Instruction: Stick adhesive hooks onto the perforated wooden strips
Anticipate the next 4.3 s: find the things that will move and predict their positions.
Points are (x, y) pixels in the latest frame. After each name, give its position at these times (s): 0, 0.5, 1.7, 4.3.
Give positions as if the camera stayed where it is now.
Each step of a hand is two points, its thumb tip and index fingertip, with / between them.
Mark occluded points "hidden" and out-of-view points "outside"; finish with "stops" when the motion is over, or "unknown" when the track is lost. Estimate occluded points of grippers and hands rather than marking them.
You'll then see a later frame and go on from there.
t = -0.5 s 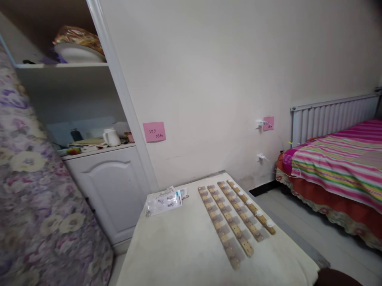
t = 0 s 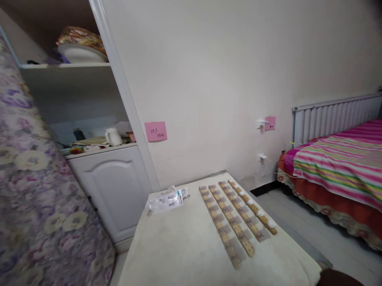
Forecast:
perforated wooden strip: (218, 223) (218, 223) (218, 223) (197, 227)

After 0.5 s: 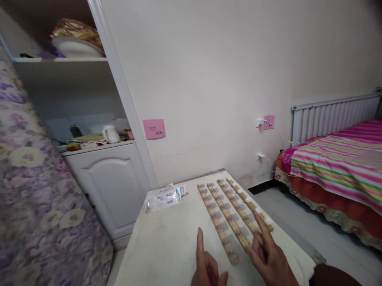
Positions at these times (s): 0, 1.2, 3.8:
perforated wooden strip: (215, 220) (215, 220) (194, 224)
left hand: (223, 268)/(194, 233) (218, 246)/(200, 214) (200, 245)/(201, 249)
right hand: (250, 246)/(256, 214) (253, 229)/(255, 201) (198, 240)/(199, 250)

